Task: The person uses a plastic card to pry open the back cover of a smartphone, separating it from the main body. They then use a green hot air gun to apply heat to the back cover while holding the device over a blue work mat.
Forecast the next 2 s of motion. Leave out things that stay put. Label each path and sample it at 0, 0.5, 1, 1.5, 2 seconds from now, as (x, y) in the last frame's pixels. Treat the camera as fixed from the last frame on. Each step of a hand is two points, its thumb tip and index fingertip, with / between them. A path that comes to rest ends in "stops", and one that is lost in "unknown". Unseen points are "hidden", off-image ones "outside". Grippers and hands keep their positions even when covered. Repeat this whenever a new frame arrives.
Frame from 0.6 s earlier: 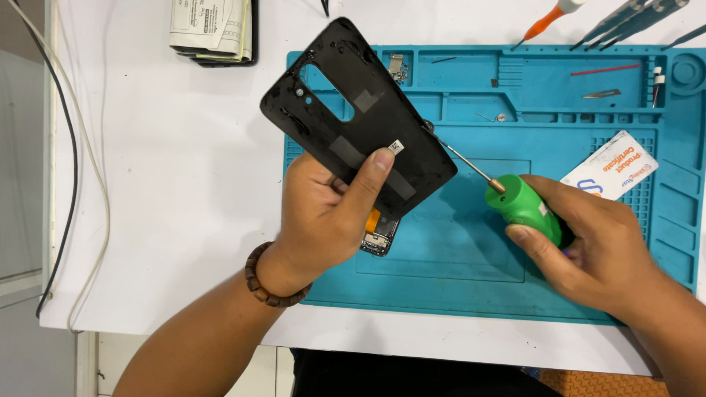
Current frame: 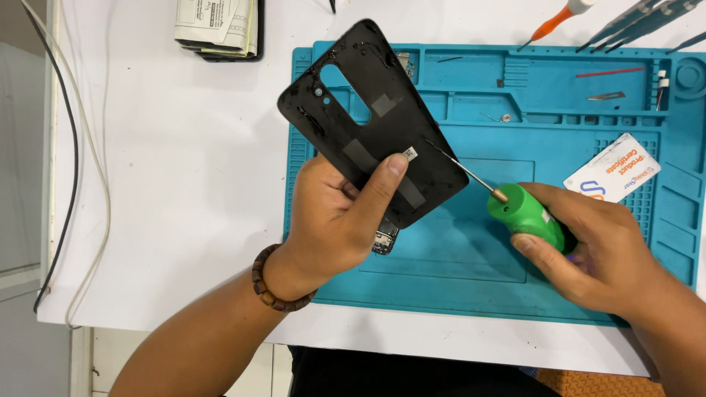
black phone back cover: (373, 125) (377, 129) (382, 132) (388, 136) (396, 142)
left hand: (400, 161)/(357, 209) (404, 166)/(363, 216) (408, 169)/(366, 221) (413, 173)/(369, 225) (419, 180)/(389, 224)

